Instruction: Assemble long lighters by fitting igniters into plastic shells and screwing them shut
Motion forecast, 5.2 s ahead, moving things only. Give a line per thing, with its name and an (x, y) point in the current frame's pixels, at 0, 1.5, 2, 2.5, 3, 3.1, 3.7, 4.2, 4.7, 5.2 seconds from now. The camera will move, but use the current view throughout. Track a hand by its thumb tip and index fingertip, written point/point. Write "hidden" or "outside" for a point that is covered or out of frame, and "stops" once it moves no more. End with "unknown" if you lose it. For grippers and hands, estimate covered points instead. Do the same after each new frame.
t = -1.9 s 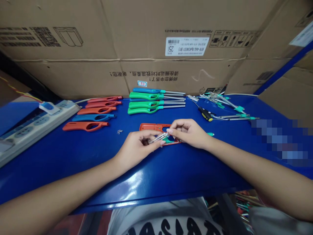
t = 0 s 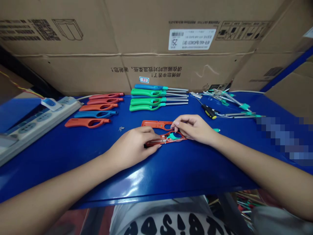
orange lighter shell half (cover): (159, 125) (159, 125) (159, 125) (159, 125) (159, 125) (159, 125) (159, 125) (159, 125) (162, 126) (167, 124)
igniter with metal tube and green trigger: (173, 136) (174, 137) (173, 137) (173, 137) (173, 137) (173, 137) (173, 136) (173, 137) (174, 137) (185, 137)
left hand: (159, 144)/(163, 141) (159, 144)/(161, 143) (159, 143)/(163, 142) (160, 143)/(162, 143) (162, 143)/(165, 139) (164, 147)/(169, 141) (163, 149)/(174, 142) (163, 148)/(174, 142) (161, 146)/(166, 139) (157, 136)/(164, 124)
right hand: (172, 123)/(174, 129) (172, 126)/(172, 131) (172, 130)/(171, 132) (174, 142)/(166, 144) (180, 142)/(178, 139) (180, 142)/(179, 140) (182, 138)/(177, 139) (181, 139)/(177, 141) (182, 129)/(175, 130) (179, 121)/(180, 120)

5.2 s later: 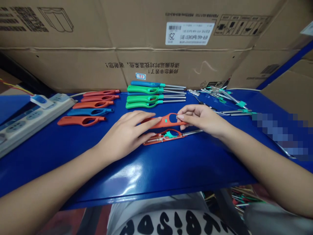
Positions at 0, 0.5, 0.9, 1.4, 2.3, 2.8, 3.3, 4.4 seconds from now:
orange lighter shell half (base): (162, 139) (161, 140) (161, 141) (161, 140) (162, 140) (161, 140) (163, 134) (162, 132)
orange lighter shell half (cover): (163, 121) (162, 135) (161, 136) (162, 136) (162, 136) (162, 136) (163, 130) (162, 129)
left hand: (153, 134)/(161, 122) (154, 143)/(157, 133) (156, 145)/(157, 136) (156, 142)/(157, 138) (157, 142)/(156, 138) (156, 142)/(156, 138) (157, 137)/(157, 129) (159, 140)/(158, 127)
right hand: (176, 118)/(177, 118) (173, 139)/(167, 128) (173, 142)/(168, 131) (173, 140)/(166, 131) (172, 141)/(166, 131) (172, 142)/(167, 132) (174, 136)/(175, 132) (178, 127)/(179, 132)

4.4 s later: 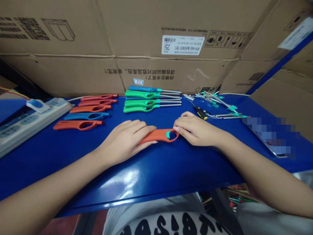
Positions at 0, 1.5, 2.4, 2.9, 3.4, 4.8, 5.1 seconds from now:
orange lighter shell half (base): (158, 135) (158, 132) (147, 128) (147, 129) (152, 136) (158, 138) (162, 141)
orange lighter shell half (cover): (158, 132) (158, 129) (147, 126) (148, 127) (152, 134) (158, 141) (162, 144)
igniter with metal tube and green trigger: hidden hidden (166, 121) (167, 122) (157, 134) (186, 133) (186, 133)
small green collar cap: hidden hidden (186, 117) (181, 120) (169, 130) (181, 134) (182, 134)
black and yellow screwdriver: (201, 113) (201, 113) (201, 113) (201, 113) (201, 113) (199, 109) (204, 88)
left hand: (156, 143)/(155, 130) (153, 139)/(153, 130) (146, 133)/(146, 129) (147, 132)/(148, 125) (151, 137)/(156, 129) (149, 144)/(155, 131) (153, 150)/(162, 136)
right hand: (174, 130)/(175, 135) (174, 131)/(171, 128) (178, 125)/(177, 115) (180, 122)/(176, 120) (169, 132)/(165, 129) (196, 113)/(200, 109) (196, 93)/(198, 82)

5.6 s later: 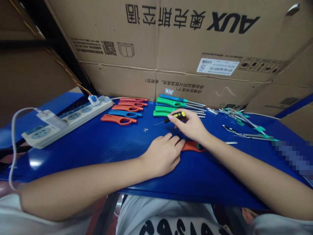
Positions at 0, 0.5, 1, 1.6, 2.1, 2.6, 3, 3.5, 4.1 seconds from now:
orange lighter shell half (base): (189, 146) (191, 149) (192, 148) (201, 146) (201, 146) (201, 146) (200, 146) (196, 147) (194, 147)
orange lighter shell half (cover): (189, 149) (191, 151) (192, 150) (201, 149) (201, 149) (201, 149) (200, 149) (196, 149) (194, 150)
igniter with metal tube and green trigger: (229, 143) (224, 141) (218, 143) (211, 146) (211, 146) (211, 146) (225, 144) (244, 142) (241, 142)
black and yellow screwdriver: (175, 117) (169, 119) (182, 109) (214, 119) (213, 120) (220, 121) (226, 127) (216, 121) (213, 125)
small silver screw: hidden (146, 129) (151, 117) (187, 134) (187, 138) (190, 142) (194, 148) (195, 144) (195, 143)
left hand: (180, 153)/(184, 142) (182, 157)/(189, 147) (184, 153)/(190, 146) (190, 146)/(188, 136) (186, 140)/(188, 140) (188, 147)/(189, 147) (192, 152)/(190, 153) (189, 156)/(192, 142) (186, 154)/(191, 145)
right hand: (168, 117)/(169, 118) (163, 119)/(165, 118) (179, 105)/(179, 108) (218, 104)/(216, 114) (215, 106)/(213, 116) (216, 112)/(213, 117) (202, 135)/(218, 111) (199, 131)/(213, 103) (195, 135)/(213, 108)

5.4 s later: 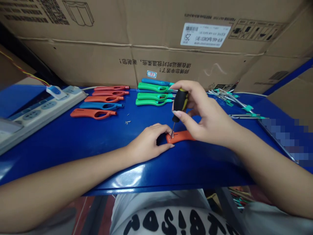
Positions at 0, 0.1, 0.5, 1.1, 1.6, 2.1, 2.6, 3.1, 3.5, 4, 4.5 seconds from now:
black and yellow screwdriver: (179, 106) (178, 108) (179, 112) (180, 108) (182, 110) (181, 111) (179, 116) (180, 111) (182, 111) (183, 115) (177, 110)
right hand: (173, 117)/(168, 90) (167, 121)/(165, 96) (171, 118)/(166, 98) (179, 108)/(166, 91) (173, 114)/(170, 96) (173, 111)/(168, 94) (179, 120)/(163, 104) (176, 112)/(167, 98) (180, 110)/(169, 94) (175, 119)/(167, 99) (181, 111)/(163, 96)

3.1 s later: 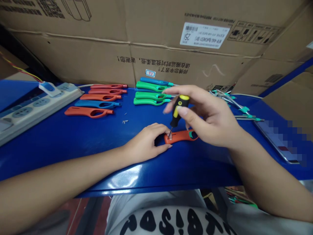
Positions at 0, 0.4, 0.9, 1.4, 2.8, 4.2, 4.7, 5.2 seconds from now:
orange lighter shell half (base): (180, 136) (181, 136) (180, 136) (181, 137) (180, 137) (170, 140) (172, 141) (174, 139)
orange lighter shell half (cover): (180, 139) (181, 139) (180, 139) (181, 139) (180, 140) (170, 143) (172, 144) (173, 142)
igniter with metal tube and green trigger: (191, 134) (191, 135) hidden hidden hidden (231, 133) (228, 124) (208, 134)
black and yellow screwdriver: (179, 111) (181, 111) (182, 115) (175, 110) (184, 117) (179, 114) (179, 123) (233, 85)
left hand: (170, 145)/(171, 140) (171, 146)/(172, 140) (170, 145)/(171, 139) (171, 145)/(171, 140) (171, 146)/(173, 138) (169, 143)/(173, 140) (171, 145)/(175, 134) (159, 146)/(170, 135)
right hand: (175, 112)/(166, 97) (179, 110)/(168, 93) (174, 119)/(165, 98) (180, 111)/(162, 96) (174, 116)/(165, 107) (168, 117)/(166, 98) (174, 131)/(160, 119) (217, 81)/(223, 83)

